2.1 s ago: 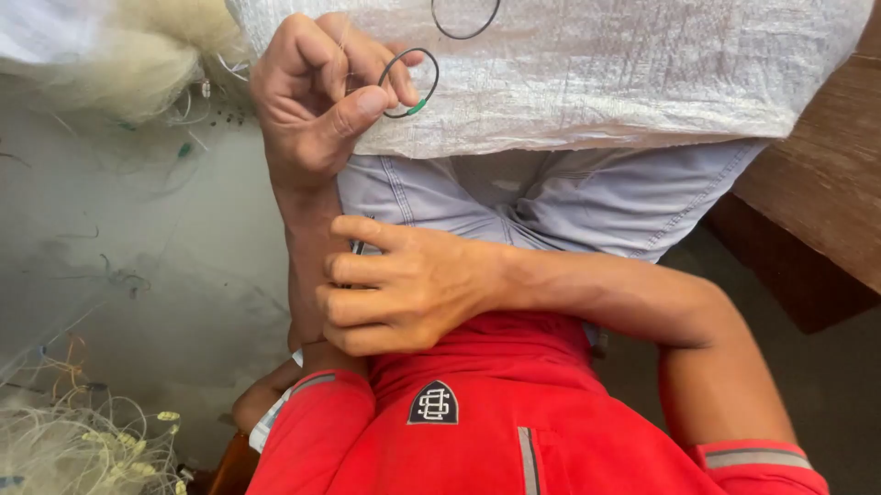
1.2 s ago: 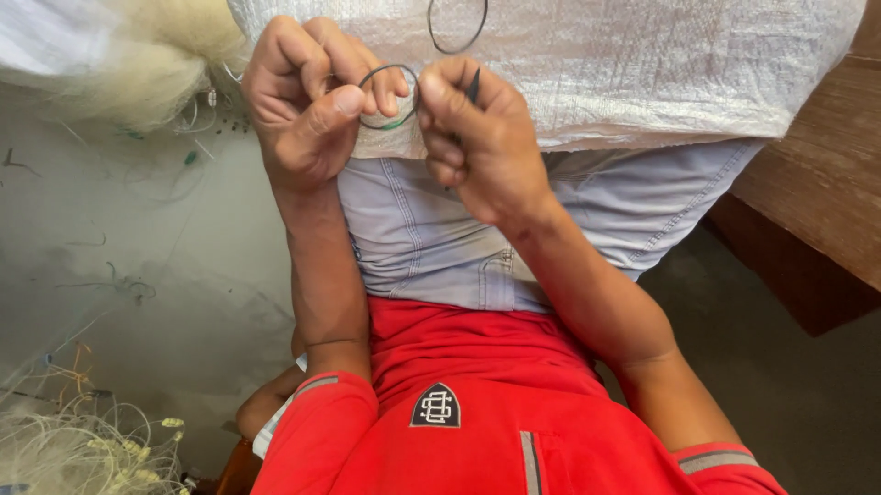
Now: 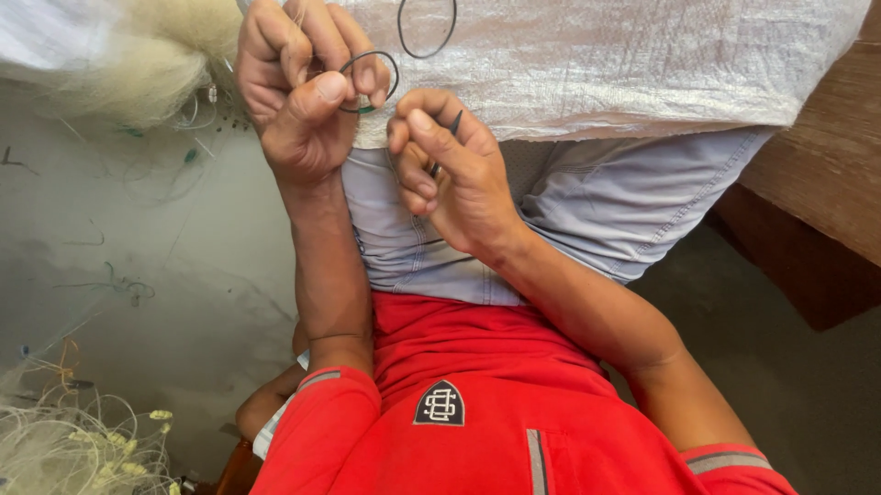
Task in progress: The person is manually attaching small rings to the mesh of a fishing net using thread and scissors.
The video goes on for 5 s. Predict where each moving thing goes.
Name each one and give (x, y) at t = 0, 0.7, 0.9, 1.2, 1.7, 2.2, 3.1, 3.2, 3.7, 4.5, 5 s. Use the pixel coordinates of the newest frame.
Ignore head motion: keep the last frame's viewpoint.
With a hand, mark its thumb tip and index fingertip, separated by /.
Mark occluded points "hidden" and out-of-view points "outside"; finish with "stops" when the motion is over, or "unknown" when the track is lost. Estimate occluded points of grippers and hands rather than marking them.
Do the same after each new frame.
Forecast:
black ring with green sleeve: (368, 81) (399, 86) (408, 89) (392, 85) (393, 82) (384, 76) stops
black netting needle: (445, 144) (165, 329) (142, 259) (203, 266) (406, 125) (399, 127) (399, 117) (399, 118) (400, 113) (396, 119) (398, 120)
left hand: (336, 79)/(297, 75) (371, 100)/(329, 70) (388, 108)/(339, 49) (359, 87)/(344, 66) (364, 83)/(344, 65) (356, 85)/(335, 63) (350, 77)/(329, 52) stops
right hand: (425, 120)/(405, 105) (129, 362)/(44, 383) (115, 319)/(51, 292) (185, 288)/(134, 252) (406, 130)/(408, 113) (400, 132)/(398, 108) (403, 118)/(400, 102) (403, 118)/(400, 103) (398, 112)/(393, 100) (399, 121)/(399, 110) (403, 123)/(404, 110)

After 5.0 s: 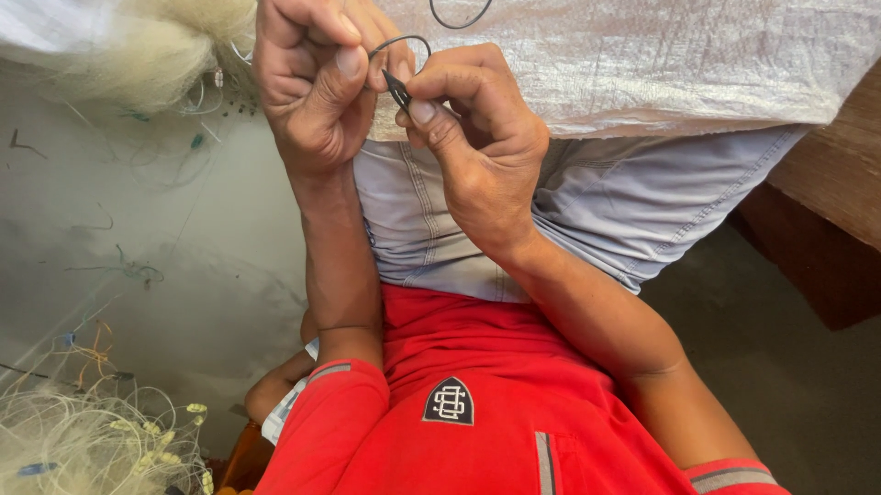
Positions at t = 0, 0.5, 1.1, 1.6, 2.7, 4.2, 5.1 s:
black ring with green sleeve: (399, 63) (408, 56) (398, 50) (424, 32) (414, 27) (392, 56) (396, 57)
black netting needle: (412, 107) (426, 90) (464, 97) (505, 114) (497, 118) (498, 106) (487, 126)
left hand: (360, 54)/(340, 33) (376, 52)/(357, 33) (361, 51)/(341, 26) outside/(383, 4) outside (327, 13)/(357, 9) (340, 55)/(344, 32)
right hand: (417, 110)/(419, 96) (431, 92)/(437, 58) (456, 116)/(463, 89) (512, 134)/(537, 110) (521, 58)/(500, 34) (447, 87)/(462, 87) (435, 106)/(425, 83)

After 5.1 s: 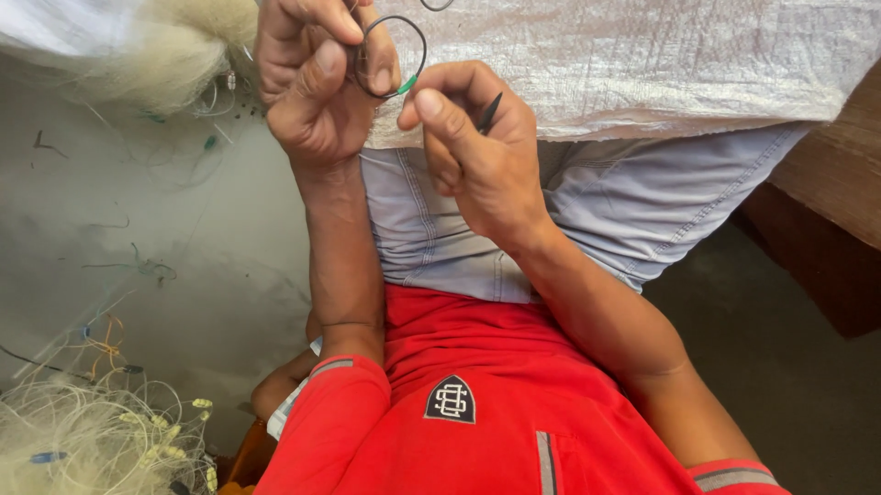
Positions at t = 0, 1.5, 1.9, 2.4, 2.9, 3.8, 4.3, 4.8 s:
black ring with green sleeve: (392, 56) (396, 69) (398, 73) (401, 76) (415, 89) (409, 52) (425, 48) (412, 49)
black netting needle: (482, 124) (481, 189) (467, 191) (500, 176) (566, 158) (488, 174) (410, 168) (481, 137)
left hand: (337, 54)/(341, 32) (352, 70)/(355, 50) (360, 81)/(364, 59) (377, 95)/(359, 56) (398, 95)/(373, 61) (395, 81)/(372, 30) (421, 63)/(389, 28) (381, 36)/(374, 7)
right hand: (430, 104)/(421, 82) (425, 173)/(413, 166) (414, 182)/(399, 181) (448, 173)/(437, 167) (512, 153)/(508, 154) (445, 157)/(434, 152) (393, 142)/(380, 116) unknown

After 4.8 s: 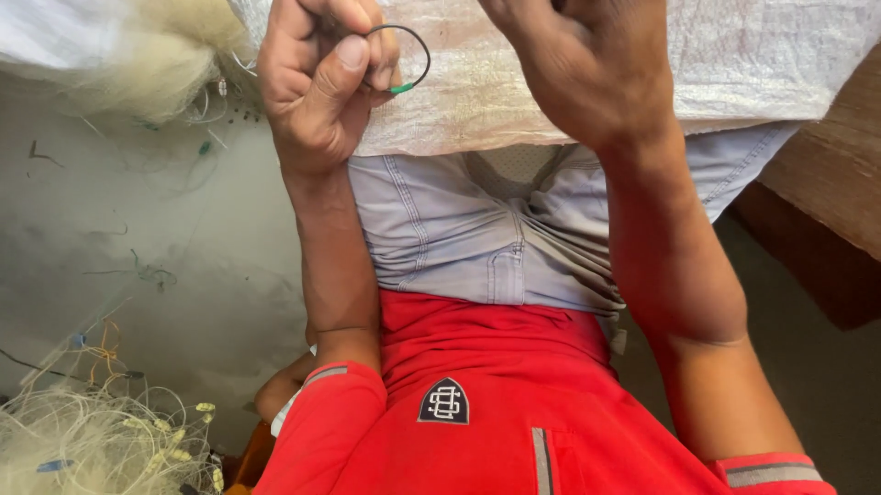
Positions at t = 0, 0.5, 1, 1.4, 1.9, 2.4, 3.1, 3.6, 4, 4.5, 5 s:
black ring with green sleeve: (394, 59) (390, 56) (398, 67) (404, 55) (407, 58) (410, 61) (407, 66) (408, 69) (412, 76) (408, 73) (404, 69)
black netting needle: (466, 147) (541, 110) (493, 202) (439, 202) (445, 129) (452, 49) (439, 57) (450, 61) (436, 60) (347, 89) (479, 74)
left hand: (362, 48)/(352, 19) (367, 79)/(354, 23) (365, 72)/(363, 15) (392, 96)/(369, 24) (373, 54)/(377, 24) (358, 43)/(371, 18) (358, 44)/(376, 23) (361, 47)/(378, 27) (387, 55)/(392, 30) (393, 95)/(396, 31) (357, 52)/(374, 31)

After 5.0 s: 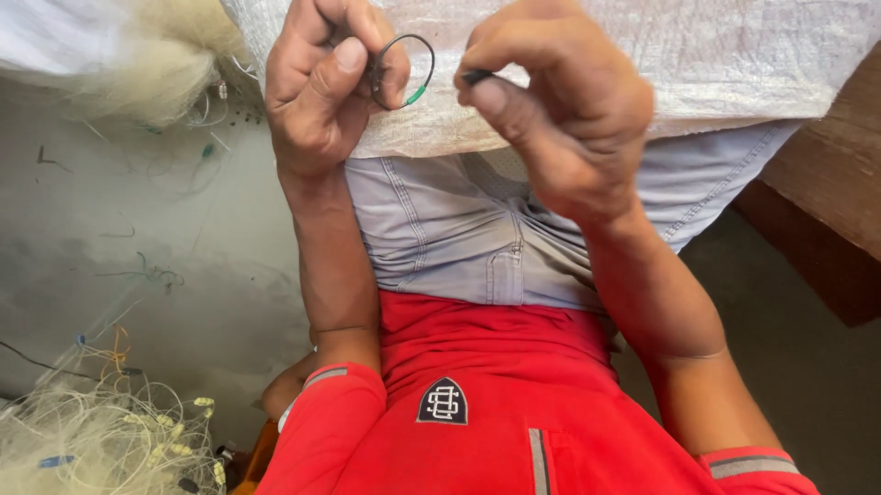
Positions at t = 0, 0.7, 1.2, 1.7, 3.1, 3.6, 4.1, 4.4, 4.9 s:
black ring with green sleeve: (402, 71) (400, 79) (402, 79) (399, 81) hidden hidden (419, 42) (413, 45) (423, 58)
black netting needle: (476, 77) (445, 92) (446, 90) (445, 95) (403, 66) (409, 67) (476, 41) (520, 24) (488, 106)
left hand: (354, 54)/(372, 33) (351, 56)/(368, 41) (355, 56)/(370, 44) (351, 57)/(369, 47) (380, 61)/(390, 27) (360, 69)/(389, 28) (358, 67)/(376, 27) (369, 73)/(364, 31) (376, 74)/(379, 48)
right hand: (469, 94)/(473, 69) (424, 87)/(420, 70) (420, 87)/(416, 65) (412, 90)/(412, 75) (386, 69)/(375, 21) (347, 76)/(358, 54) outside (491, 36)/(483, 22) (437, 112)/(434, 105)

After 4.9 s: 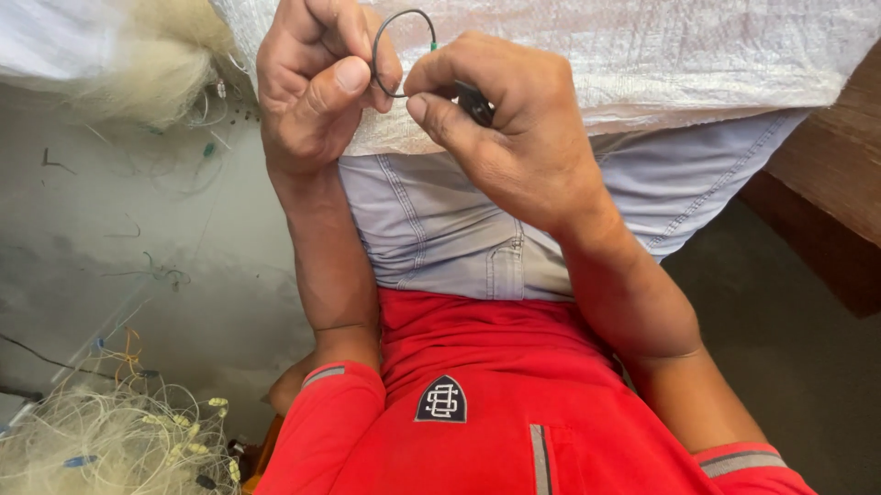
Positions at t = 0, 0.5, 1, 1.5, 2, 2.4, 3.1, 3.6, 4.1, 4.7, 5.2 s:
black ring with green sleeve: (405, 54) (441, 86) (445, 95) (425, 107) (431, 69) (435, 46) (433, 54) (442, 53) (449, 71) (440, 88) (432, 101)
black netting needle: (472, 102) (495, 158) (498, 187) (496, 195) (527, 107) (467, 120) (461, 102) (458, 93) (459, 99) (399, 79) (318, 54)
left hand: (356, 72)/(359, 44) (404, 105)/(401, 85) (410, 112)/(403, 98) (395, 114)/(384, 113) (396, 90)/(376, 52) (421, 88)/(392, 36) (405, 88)/(388, 35) (418, 96)/(398, 47) (434, 110)/(408, 65) (437, 117)/(413, 73) (432, 127)/(404, 79)
right hand: (420, 110)/(416, 103) (444, 151)/(433, 141) (450, 179)/(443, 176) (453, 182)/(446, 183) (511, 120)/(503, 57) (455, 128)/(452, 91) (465, 109)/(445, 71) (457, 85)/(458, 53) (424, 88)/(439, 55) (428, 66)/(446, 11) (412, 47)/(427, 18)

